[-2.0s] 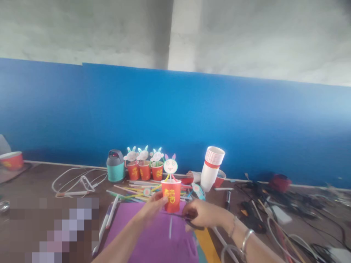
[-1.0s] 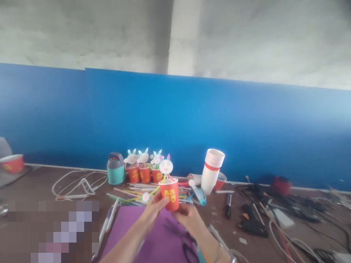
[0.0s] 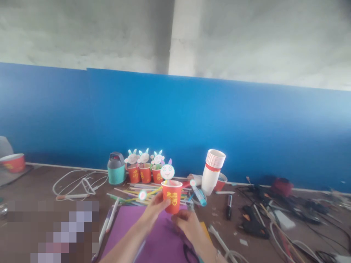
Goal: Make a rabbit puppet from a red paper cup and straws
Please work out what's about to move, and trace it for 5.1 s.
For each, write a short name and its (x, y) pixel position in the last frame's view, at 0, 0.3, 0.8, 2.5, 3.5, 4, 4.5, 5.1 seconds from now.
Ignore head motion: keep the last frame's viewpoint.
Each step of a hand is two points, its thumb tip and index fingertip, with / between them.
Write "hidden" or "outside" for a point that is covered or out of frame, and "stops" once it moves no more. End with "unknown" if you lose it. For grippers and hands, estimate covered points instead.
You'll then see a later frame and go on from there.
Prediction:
red cup rabbit puppet with purple ears: (172, 193) (175, 194) (172, 193) (177, 196) (177, 197) (176, 195) (178, 200) (173, 214)
left hand: (170, 199)/(173, 189) (172, 201)/(175, 192) (170, 199)/(173, 190) (172, 202)/(176, 195) (174, 206)/(179, 198) (174, 204)/(178, 195) (175, 208)/(177, 191) (172, 194)/(173, 189)
right hand: (171, 217)/(174, 224) (169, 219)/(171, 227) (172, 228)/(173, 236) (170, 225)/(172, 230) unknown

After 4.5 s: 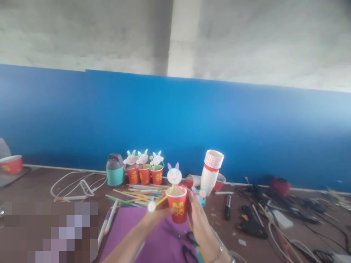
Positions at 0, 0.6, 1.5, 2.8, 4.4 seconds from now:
red cup rabbit puppet with purple ears: (177, 200) (172, 214) (170, 215) (177, 214) (176, 171)
left hand: (174, 209)/(176, 192) (171, 195)/(172, 190) (172, 195)/(172, 191) (170, 192)/(170, 191) (150, 183)/(147, 181)

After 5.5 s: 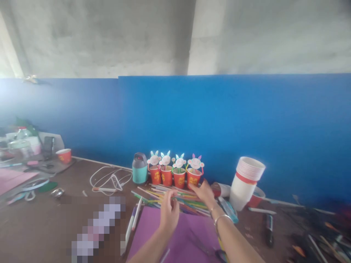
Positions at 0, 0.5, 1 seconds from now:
left hand: (176, 201)/(178, 194) (192, 193)/(195, 183) (214, 210)/(220, 194)
right hand: (190, 184)/(199, 180) (151, 212)/(153, 209) (86, 257)/(97, 228)

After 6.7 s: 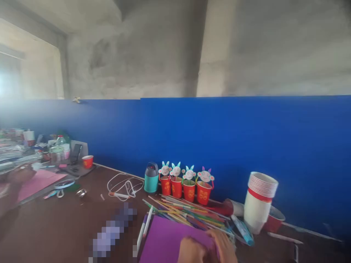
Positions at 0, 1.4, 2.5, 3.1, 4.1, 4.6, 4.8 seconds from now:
left hand: (216, 259)/(214, 248) (200, 227)/(204, 227) (170, 173)/(172, 171) (173, 172)/(171, 171) (172, 172)/(175, 175) (172, 172)/(174, 173) (173, 171)/(175, 170)

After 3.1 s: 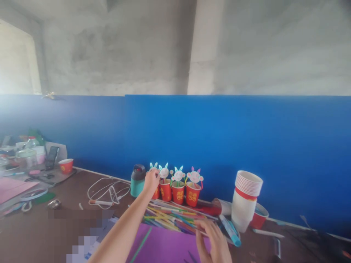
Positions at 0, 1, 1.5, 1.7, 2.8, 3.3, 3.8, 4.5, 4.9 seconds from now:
left hand: (161, 173)/(159, 172) (160, 174)/(163, 176) (160, 173)/(162, 175) (161, 172)/(163, 171) (175, 180)/(176, 179) (175, 179)/(177, 181) (173, 180)/(177, 170) (186, 176)/(183, 174) (183, 173)/(180, 175)
right hand: (198, 228)/(193, 222) (162, 170)/(164, 169) (164, 169)/(164, 164) (188, 181)/(187, 178) (179, 189)/(176, 188) (182, 175)/(183, 179) (187, 179)/(186, 176) (191, 182)/(189, 183) (190, 182)/(188, 182)

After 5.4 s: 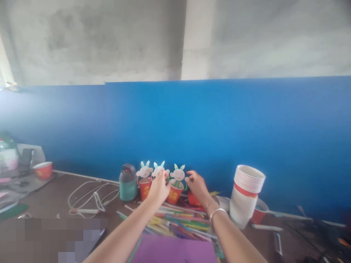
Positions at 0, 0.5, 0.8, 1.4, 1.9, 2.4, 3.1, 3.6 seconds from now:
red cup rabbit puppet with green straw arms: (175, 188) (177, 186) (178, 184) (180, 190) (181, 196) stops
right hand: (187, 178)/(186, 173) (192, 169)/(192, 163) (195, 174)/(195, 169) (180, 213)/(178, 222) (179, 216)/(179, 227) (180, 219)/(184, 233) (180, 217)/(181, 228) (179, 216)/(177, 222)

